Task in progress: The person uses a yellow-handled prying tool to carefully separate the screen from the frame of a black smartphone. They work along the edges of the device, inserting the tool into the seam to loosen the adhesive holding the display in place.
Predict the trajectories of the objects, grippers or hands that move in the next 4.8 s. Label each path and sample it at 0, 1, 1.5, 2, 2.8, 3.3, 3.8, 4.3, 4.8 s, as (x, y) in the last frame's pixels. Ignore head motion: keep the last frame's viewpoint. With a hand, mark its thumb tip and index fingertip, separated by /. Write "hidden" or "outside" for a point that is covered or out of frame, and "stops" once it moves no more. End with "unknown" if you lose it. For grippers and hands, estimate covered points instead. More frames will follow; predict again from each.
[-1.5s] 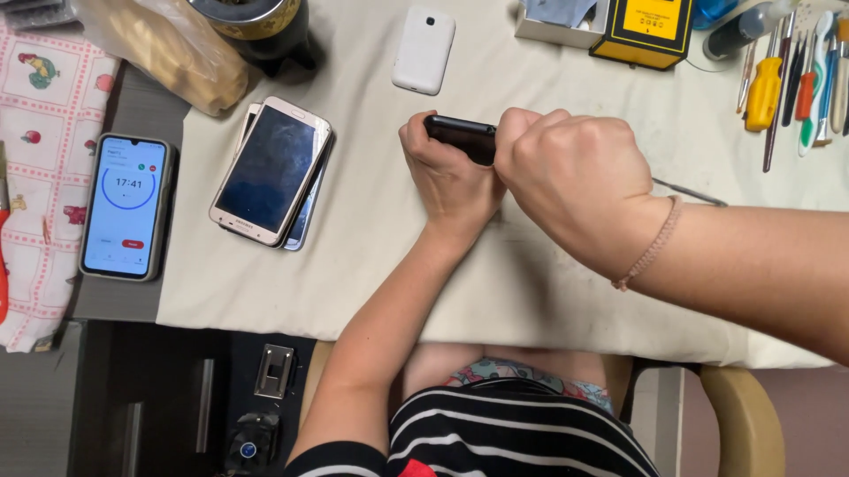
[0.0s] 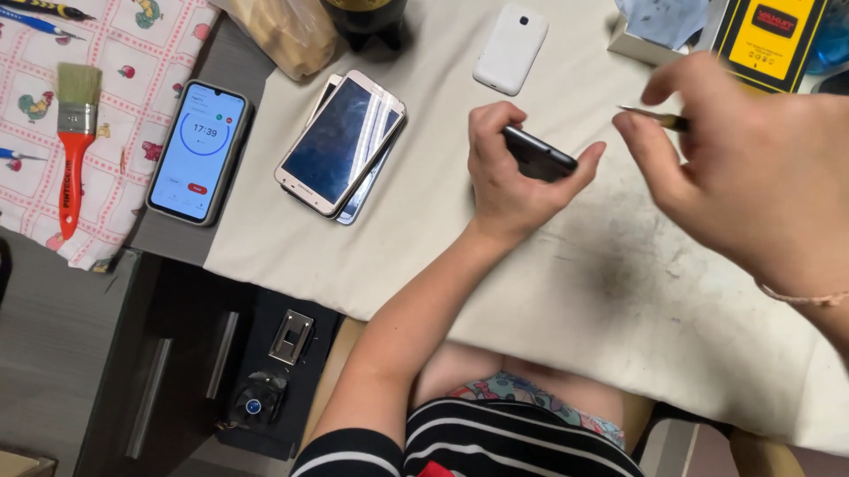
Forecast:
black smartphone with cracked screen: (539, 152) (618, 122) (623, 127) (620, 144) stops
yellow and black metal prying tool: (677, 123) (699, 178) (658, 193) (630, 199) (619, 234) (620, 236) (645, 241) (632, 244) (641, 245)
left hand: (595, 150)/(517, 120) (598, 157)/(596, 120) (599, 162)/(601, 125) (555, 212)/(602, 140) (571, 187)/(595, 132) (570, 186)/(595, 132) (572, 188)/(595, 131) (560, 205)/(598, 130) (580, 210)/(597, 133)
right hand: (629, 109)/(665, 101) (689, 176)/(698, 169) (648, 202)/(656, 177) (637, 205)/(619, 187) (607, 226)/(596, 226) (608, 226)/(599, 227) (619, 230)/(607, 228) (610, 228)/(602, 228) (599, 220)/(603, 226)

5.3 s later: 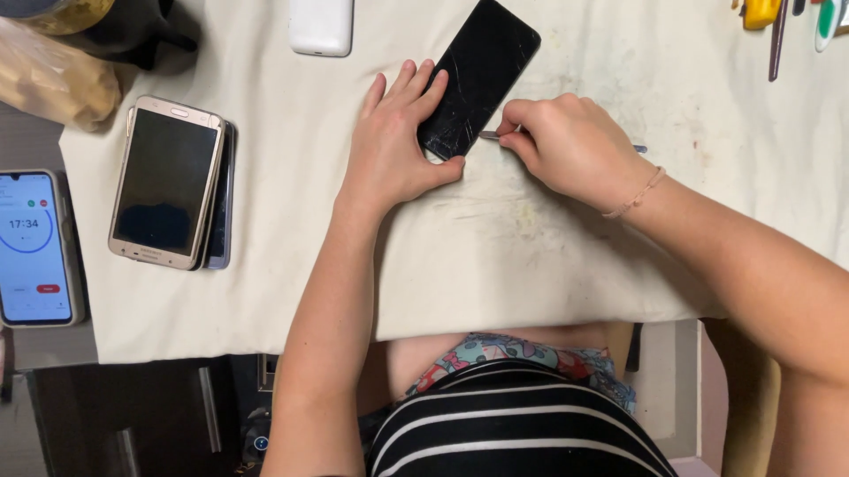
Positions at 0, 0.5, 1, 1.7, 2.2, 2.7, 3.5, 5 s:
yellow and black metal prying tool: (562, 142) (551, 154) (564, 146) (549, 150) (548, 147) (536, 171) (554, 180) (544, 186)
right hand: (509, 134)/(514, 147) (500, 144)/(505, 152) (516, 132)/(520, 139) (509, 140)/(513, 144) (509, 140)/(511, 143) (497, 161)/(496, 164) (504, 169)/(517, 180) (499, 166)/(506, 170)

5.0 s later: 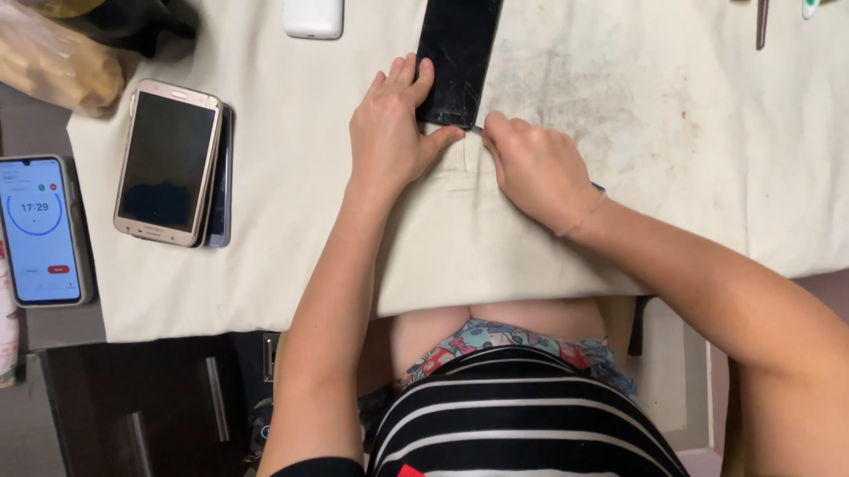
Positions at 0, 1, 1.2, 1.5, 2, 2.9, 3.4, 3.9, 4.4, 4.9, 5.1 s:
black smartphone with cracked screen: (459, 46) (468, 60) (465, 71) (470, 75) (467, 71) (466, 69) (468, 67) (460, 94) (448, 138) (450, 123) (449, 124)
yellow and black metal prying tool: (536, 158) (600, 142) (607, 134) (620, 115) (625, 94) (619, 93) (589, 109) (609, 109) (574, 167) (571, 148) (573, 148)
left hand: (465, 133)/(428, 62) (445, 112)/(483, 69) (467, 139)/(468, 77) (511, 151)/(527, 56) (514, 153)/(525, 51) (525, 147)/(523, 53) (528, 150)/(524, 53) (537, 149)/(528, 83) (507, 180)/(506, 107) (512, 138)/(497, 96) (510, 136)/(497, 94)
right hand: (491, 139)/(498, 144) (549, 123)/(555, 133) (559, 116)/(559, 121) (566, 102)/(571, 114) (585, 101)/(575, 107) (584, 101)/(579, 107) (551, 99)/(561, 109) (552, 103)/(548, 94) (562, 164)/(558, 134) (556, 137)/(548, 123) (557, 135)/(547, 123)

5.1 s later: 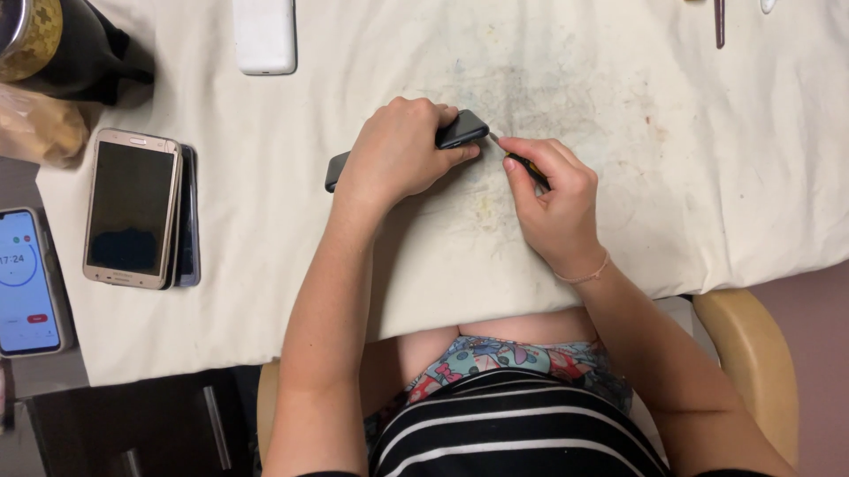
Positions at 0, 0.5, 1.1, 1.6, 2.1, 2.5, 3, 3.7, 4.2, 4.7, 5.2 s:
black smartphone with cracked screen: (407, 151) (409, 154) (409, 153) (461, 107) (407, 150) (407, 150) (431, 148) (432, 138) (428, 144) stops
yellow and black metal prying tool: (531, 170) (547, 163) (590, 110) (533, 154) (578, 104) (577, 99) (544, 146) (527, 158) (523, 160) (522, 168) (523, 170)
left hand: (469, 160)/(454, 118) (468, 163)/(464, 111) (471, 144)/(454, 124) (464, 115)/(467, 97) (480, 153)/(467, 103) (477, 126)/(468, 98) (455, 184)/(460, 107) (450, 171)/(451, 107) (447, 180)/(456, 118) (447, 178)/(453, 116) (442, 178)/(447, 115)
right hand: (513, 156)/(502, 146) (506, 138)/(497, 144) (546, 130)/(524, 139) (499, 118)/(487, 120) (511, 113)/(519, 131) (503, 118)/(528, 129) (502, 129)/(503, 123) (496, 135)/(532, 166) (482, 139)/(528, 160) (495, 141)/(529, 181) (490, 147)/(528, 177)

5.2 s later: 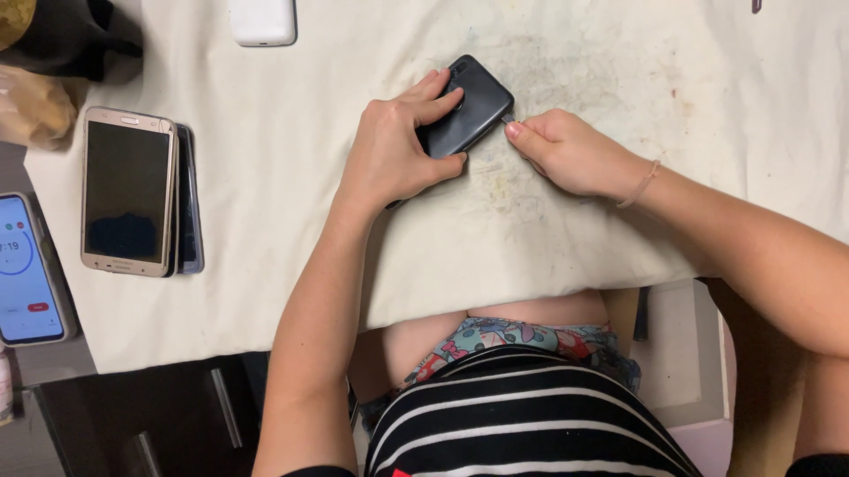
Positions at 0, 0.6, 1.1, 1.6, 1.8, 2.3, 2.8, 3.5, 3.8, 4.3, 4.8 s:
black smartphone with cracked screen: (443, 127) (438, 125) (432, 124) (432, 126) (431, 125) (440, 117) (437, 109) (436, 108) (436, 113) (440, 102) (424, 94)
yellow and black metal prying tool: (541, 151) (538, 154) (544, 173) (534, 167) (524, 176) (529, 153) (527, 151) (526, 171) (532, 173) (523, 155) (502, 165)
left hand: (456, 161)/(462, 91) (452, 155)/(456, 90) (452, 161)/(461, 72) (451, 159)/(456, 90) (452, 159)/(457, 90) (439, 191)/(433, 91) (418, 172)/(420, 101) (421, 167)/(419, 102) (423, 173)/(421, 103) (443, 153)/(429, 64) (430, 142)/(422, 80)
right hand: (506, 126)/(546, 158) (503, 122)/(532, 166) (490, 126)/(530, 157) (499, 138)/(531, 177) (484, 146)/(519, 182) (489, 119)/(522, 159) (490, 119)/(527, 156) (479, 121)/(511, 156) (487, 127)/(522, 157) (490, 128)/(493, 165) (472, 129)/(494, 169)

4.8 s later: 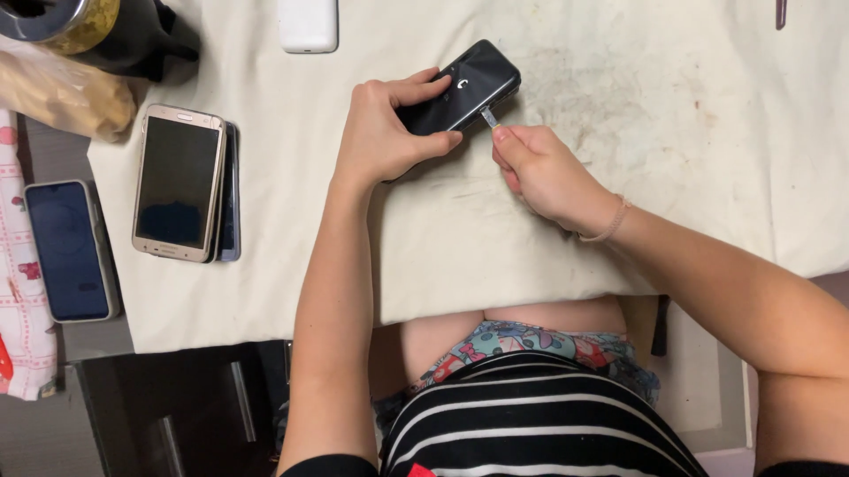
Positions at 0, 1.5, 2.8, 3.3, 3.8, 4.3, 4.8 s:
black smartphone with cracked screen: (452, 95) (437, 97) (434, 156) stops
yellow and black metal prying tool: (524, 164) (553, 147) (571, 198) (578, 186) (573, 184) (573, 171) (574, 151)
left hand: (457, 140)/(451, 83) (443, 146)/(449, 56) (505, 182)/(485, 115) (505, 193)/(482, 110) (492, 204)/(498, 123) (500, 192)/(497, 119) (505, 191)/(499, 123)
right hand: (497, 130)/(516, 168) (514, 101)/(540, 137) (518, 175)/(552, 201) (528, 172)/(571, 200) (523, 168)/(540, 184) (521, 169)/(561, 175) (519, 154)/(560, 169)

